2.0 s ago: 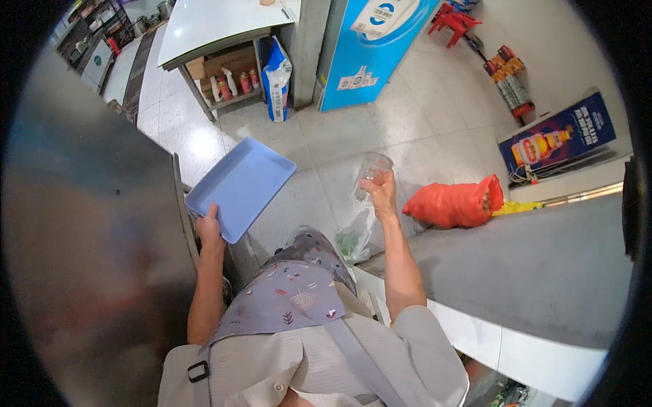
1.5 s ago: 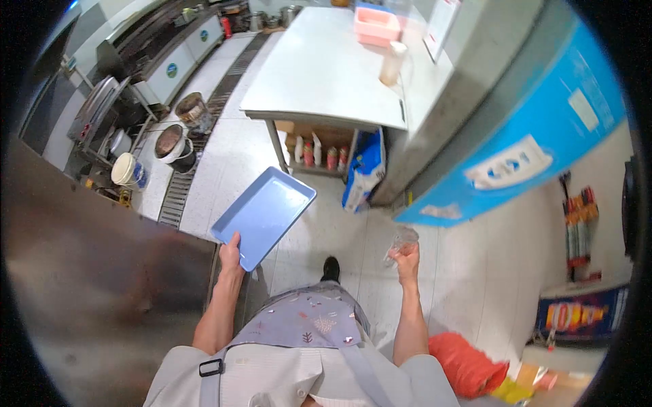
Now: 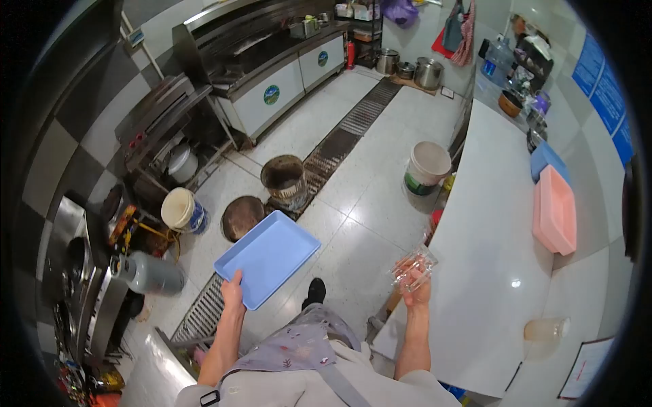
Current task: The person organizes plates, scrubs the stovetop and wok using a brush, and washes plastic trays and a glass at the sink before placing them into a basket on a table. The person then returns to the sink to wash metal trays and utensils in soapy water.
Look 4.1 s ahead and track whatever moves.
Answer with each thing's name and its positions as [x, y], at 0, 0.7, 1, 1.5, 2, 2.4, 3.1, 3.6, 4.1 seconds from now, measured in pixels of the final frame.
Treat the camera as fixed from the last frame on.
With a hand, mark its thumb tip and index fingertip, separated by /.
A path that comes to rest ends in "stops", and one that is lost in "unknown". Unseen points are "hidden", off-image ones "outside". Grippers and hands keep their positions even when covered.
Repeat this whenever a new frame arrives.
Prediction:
blue plastic tray: [267, 258] [315, 139] [405, 95] [518, 115] [554, 156] stops
clear glass mug: [414, 270] [455, 208] [480, 227] [499, 214] [482, 195] [468, 192] [396, 259] [366, 361] outside
left hand: [239, 271]/[240, 267] [292, 142]/[293, 143] [385, 89]/[385, 91] [505, 106]/[505, 109] [545, 147]/[543, 153] [541, 156]/[536, 156] [412, 267]/[387, 271] [389, 364]/[370, 366] outside
right hand: [412, 270]/[414, 258] [456, 209]/[460, 206] [484, 227]/[485, 225] [501, 211]/[504, 219] [486, 187]/[487, 210] [473, 186]/[472, 207] [406, 238]/[402, 272] [352, 350]/[360, 372] outside

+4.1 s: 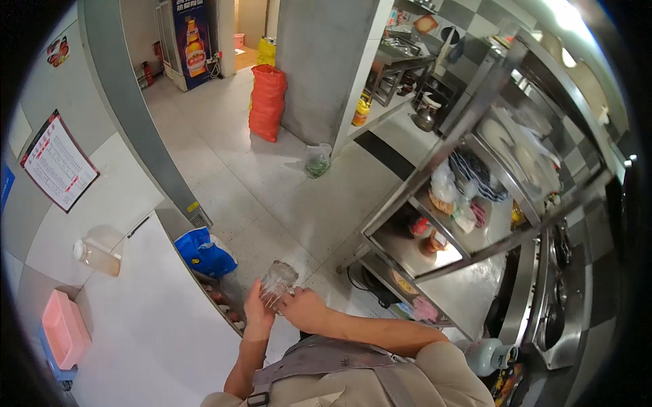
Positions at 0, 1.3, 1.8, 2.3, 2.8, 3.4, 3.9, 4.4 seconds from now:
clear glass mug: [277, 284] [216, 98] [200, 68] [168, 73] [144, 73] [104, 93] [80, 107] [63, 121]
left hand: [258, 280]/[264, 284] [206, 95]/[209, 101] [207, 69]/[195, 67] [167, 75]/[163, 79] [142, 72]/[140, 81] [103, 93]/[103, 102] [79, 107]/[79, 115] [62, 121]/[62, 129]
right hand: [292, 313]/[288, 305] [224, 102]/[229, 108] [209, 70]/[212, 74] [175, 70]/[175, 73] [148, 70]/[150, 70] [106, 88]/[109, 88] [81, 103]/[84, 102] [64, 117]/[66, 117]

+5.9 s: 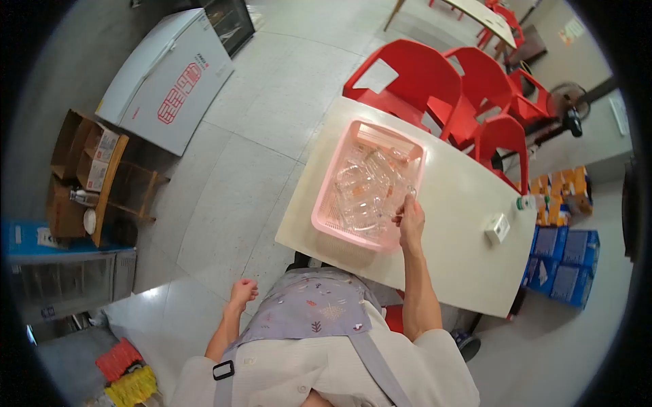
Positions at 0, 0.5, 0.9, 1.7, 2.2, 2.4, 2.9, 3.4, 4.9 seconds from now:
left hand: [256, 282]/[255, 283] [262, 295]/[262, 296] [257, 295]/[258, 297] [213, 335]/[216, 336] [176, 360]/[180, 360] [183, 375]/[186, 374] [191, 369]/[194, 371] [116, 369]/[118, 368] [82, 326]/[83, 327]
right hand: [410, 194]/[401, 208] [403, 190]/[397, 202] [395, 210]/[394, 210] [281, 226]/[289, 214] [165, 271]/[164, 263] [127, 296]/[125, 291] [117, 338]/[117, 337] [102, 328]/[103, 325] [66, 284]/[67, 283]

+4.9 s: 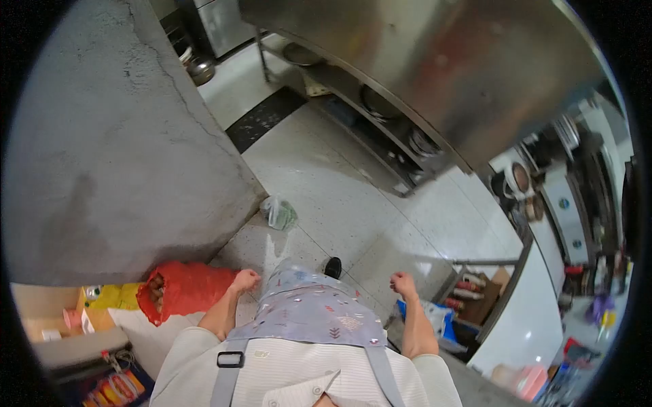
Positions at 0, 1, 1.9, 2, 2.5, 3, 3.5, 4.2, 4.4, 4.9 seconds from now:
wooden-handled basting brush: hidden hidden hidden hidden [126, 68] [126, 68] [125, 68] [123, 59] [122, 56] [119, 52]
left hand: [259, 277]/[257, 279] [270, 86]/[270, 90] [162, 44]/[158, 47] [152, 44]/[149, 47] [128, 59]/[124, 63] [126, 58]/[123, 62] [121, 63]/[119, 66] [130, 71]/[124, 76] [130, 67]/[127, 72] [124, 78]/[121, 82]
right hand: [391, 276]/[390, 277] [351, 140]/[352, 140] [219, 49]/[221, 51] [213, 47]/[215, 49] [160, 38]/[158, 38] [129, 62]/[126, 67] [132, 67]/[132, 70] [132, 64]/[131, 68] [121, 63]/[119, 66] [122, 72]/[123, 74]

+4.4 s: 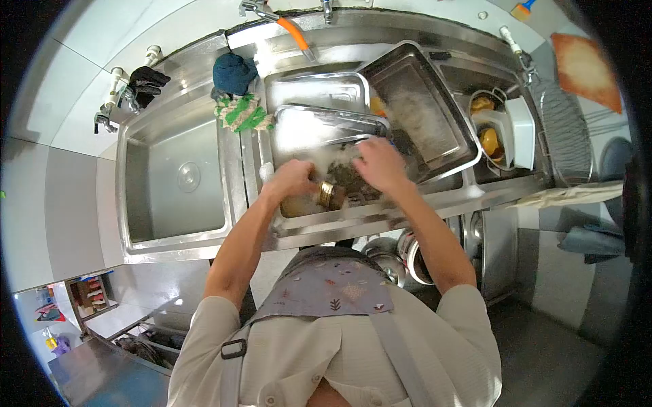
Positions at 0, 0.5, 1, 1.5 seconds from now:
left hand: [313, 196]/[312, 183] [316, 165]/[310, 155] [309, 155]/[302, 143] [307, 141]/[299, 143]
right hand: [351, 171]/[358, 158] [382, 153]/[384, 153] [400, 152]/[404, 149] [395, 152]/[405, 149]

